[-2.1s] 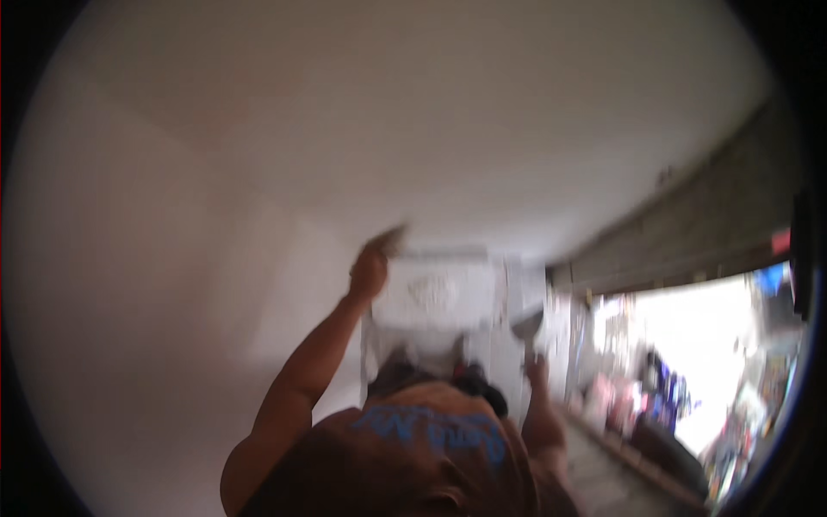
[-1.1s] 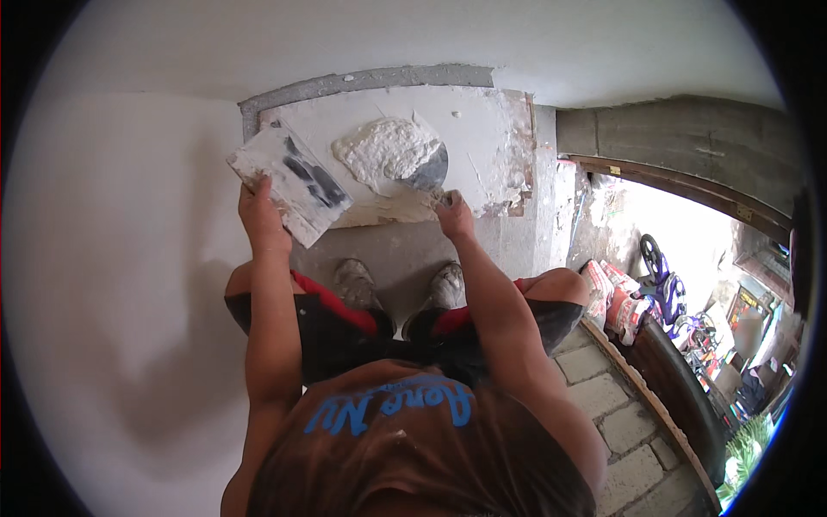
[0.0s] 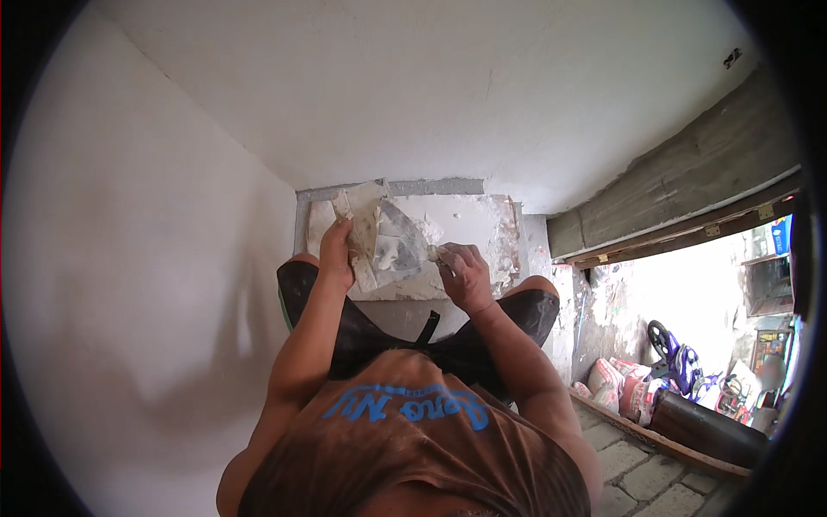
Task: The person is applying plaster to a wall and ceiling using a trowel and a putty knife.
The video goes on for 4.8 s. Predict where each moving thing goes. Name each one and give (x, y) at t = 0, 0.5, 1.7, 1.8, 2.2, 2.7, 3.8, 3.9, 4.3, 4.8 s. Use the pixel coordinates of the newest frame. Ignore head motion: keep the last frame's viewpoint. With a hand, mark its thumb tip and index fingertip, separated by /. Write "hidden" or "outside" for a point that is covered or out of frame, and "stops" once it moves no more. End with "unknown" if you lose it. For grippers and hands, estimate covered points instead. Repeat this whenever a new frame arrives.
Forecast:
flat rectangular plastering trowel: (363, 233) (363, 221) hidden hidden hidden (248, 125) (330, 211) (322, 199) hidden hidden
wide putty knife with blue handle: (411, 246) (443, 223) (433, 245) (436, 245) (436, 249) (403, 204) (385, 189) (398, 174) (437, 232) (435, 245)
left hand: (349, 219)/(360, 211) (335, 212)/(345, 202) unknown
right hand: (442, 264)/(442, 252) (460, 254)/(464, 243) (449, 267)/(451, 267) (451, 267)/(452, 267) (455, 273)/(456, 273) (429, 246)/(428, 245) (437, 208)/(431, 193) (443, 206)/(439, 189) (457, 253)/(459, 242) (460, 267)/(463, 257)

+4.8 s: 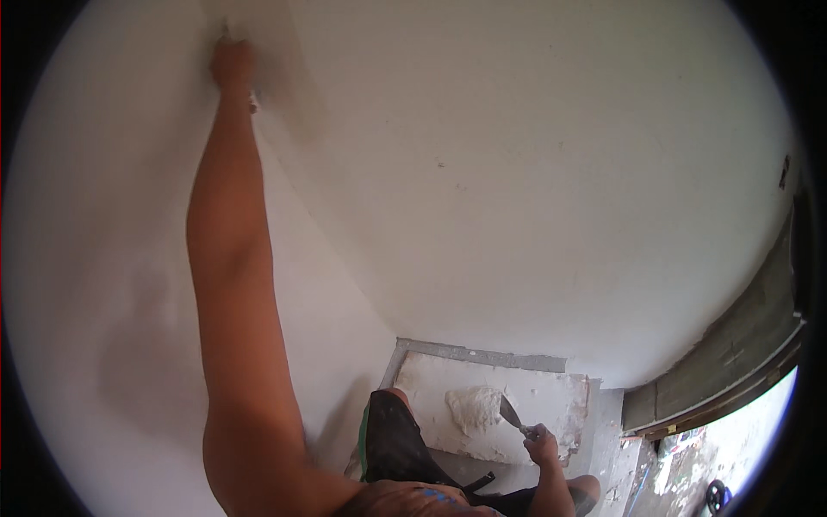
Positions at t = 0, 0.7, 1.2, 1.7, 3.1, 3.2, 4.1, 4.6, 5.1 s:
flat rectangular plastering trowel: (243, 70) (280, 77) (310, 84) (251, 115) hidden hidden hidden (304, 87) (315, 255)
wide putty knife with blue handle: (514, 417) (531, 426) (513, 427) (508, 418) (521, 424) (520, 427) (516, 422) (507, 424) (509, 398)
left hand: (263, 37)/(253, 36) outside (302, 99)/(307, 70) (260, 109)/(252, 110) (263, 4)/outside (270, 29)/(277, 2) (218, 29)/(211, 12) (306, 94)/(305, 67) (316, 272)/(316, 259)
right hand: (529, 441)/(535, 433) (537, 449)/(545, 440) (525, 448)/(532, 438) (520, 439)/(527, 430) (530, 448)/(538, 439) (528, 451)/(537, 442) (527, 442)/(534, 432) (521, 447)/(529, 436) (518, 425)/(524, 416)

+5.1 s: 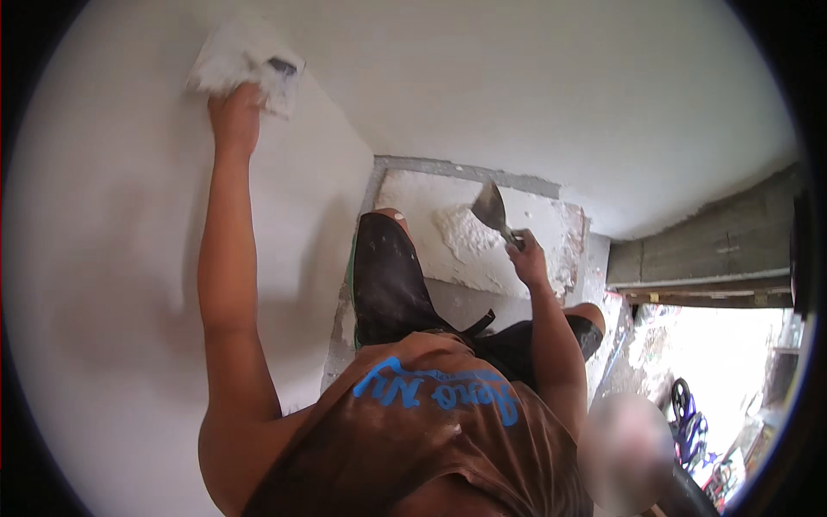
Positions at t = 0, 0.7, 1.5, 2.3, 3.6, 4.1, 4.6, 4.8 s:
flat rectangular plastering trowel: (248, 67) (326, 201) (342, 205) (412, 195) (455, 152) (475, 210) (439, 192) (461, 227)
wide putty knife with blue handle: (495, 215) (446, 238) (452, 242) (479, 206) (456, 211) (478, 189) (545, 182) (539, 186)
left hand: (252, 85)/(249, 73) (302, 216)/(303, 198) (316, 221)/(317, 203) (358, 194)/(373, 175) (409, 158)/(412, 155) (447, 203)/(439, 205) (398, 178)/(408, 180) (429, 213)/(434, 217)
right hand: (509, 246)/(513, 236) (449, 260)/(445, 269) (450, 266)/(448, 275) (486, 244)/(496, 228) (473, 243)/(475, 256) (493, 221)/(488, 232) (543, 212)/(541, 220) (537, 216)/(536, 223)

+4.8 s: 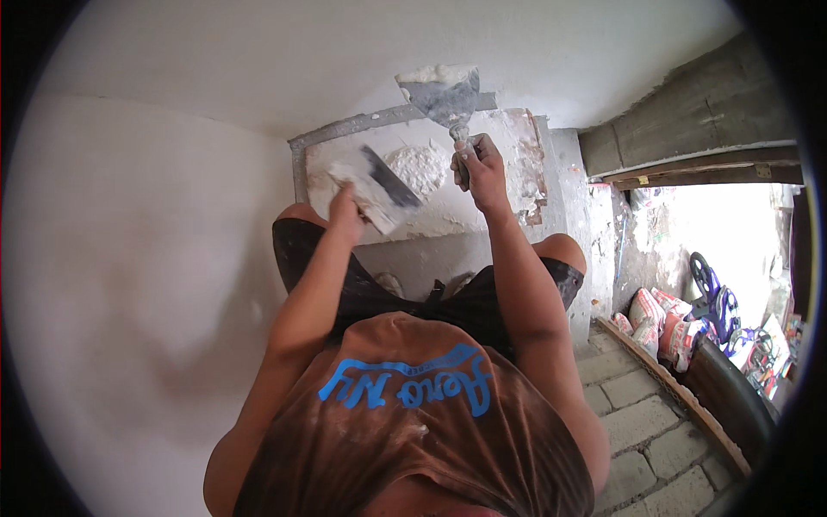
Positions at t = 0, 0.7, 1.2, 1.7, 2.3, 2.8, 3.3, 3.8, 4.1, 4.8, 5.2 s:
flat rectangular plastering trowel: (375, 189) (483, 182) (498, 177) (499, 168) (329, 148) (315, 170) (313, 169) (341, 175) (343, 176) (327, 177) (325, 172)
wide putty knife with blue handle: (448, 106) (475, 113) (548, 137) (534, 141) (377, 150) (374, 139) (433, 93) (436, 98) (412, 109) (414, 116) (443, 102)
left hand: (349, 180)/(358, 180) (346, 199)/(323, 174) (493, 198)/(477, 195) (480, 182)/(463, 176) (315, 143)/(334, 140) (299, 163)/(315, 156) (297, 166)/(308, 154) (322, 167)/(325, 149) (321, 169)/(326, 152) (308, 163)/(323, 149) (309, 156)/(322, 145)
right hand: (459, 142)/(462, 149) (484, 151)/(487, 160) (540, 180)/(536, 183) (519, 186)/(527, 183) (422, 181)/(427, 160) (412, 175)/(417, 158) (469, 137)/(448, 137) (458, 143)/(460, 136) (439, 148)/(437, 145) (457, 147)/(435, 151) (457, 143)/(450, 144)

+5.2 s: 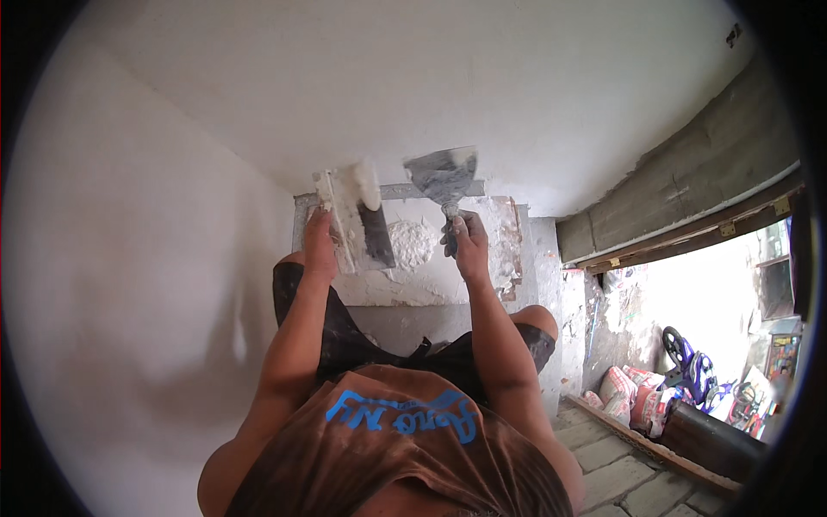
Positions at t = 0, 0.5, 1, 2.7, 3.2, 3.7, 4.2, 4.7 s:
flat rectangular plastering trowel: (355, 217) (360, 212) (365, 212) hidden hidden (147, 75) hidden hidden
wide putty knife with blue handle: (446, 182) (414, 191) (402, 205) (442, 222) (458, 232) (436, 233) (439, 238) (441, 240)
left hand: (325, 210)/(336, 203) (349, 219)/(341, 214) (334, 204)/(343, 202) unknown
right hand: (453, 220)/(447, 220) (430, 232)/(439, 217) (419, 242)/(427, 229) (444, 237)/(446, 250) (458, 247)/(459, 261) (441, 249)/(444, 252) (442, 254)/(446, 257) (443, 256)/(447, 259)

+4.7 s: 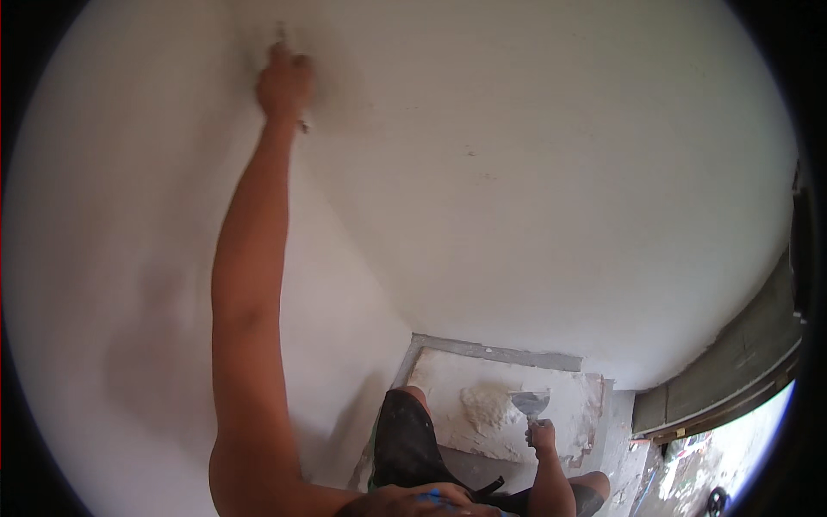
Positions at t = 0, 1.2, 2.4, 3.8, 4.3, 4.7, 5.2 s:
flat rectangular plastering trowel: (292, 71) (218, 0) (295, 90) (378, 244) (433, 339) (474, 415) (423, 379)
wide putty knife with blue handle: (531, 406) (528, 413) (522, 412) (509, 393) (492, 388) (528, 371) (489, 381)
left hand: (291, 56)/(271, 56) outside (300, 118)/(303, 82) (378, 270)/(380, 241) (422, 336)/(419, 319) (465, 399)/(469, 389) (410, 358)/(424, 353)
right hand: (529, 420)/(531, 423) (527, 428)/(533, 430) (521, 426)/(527, 428) (515, 422)/(518, 418) (506, 420)/(505, 421) (532, 408)/(530, 407) (513, 416)/(514, 403)

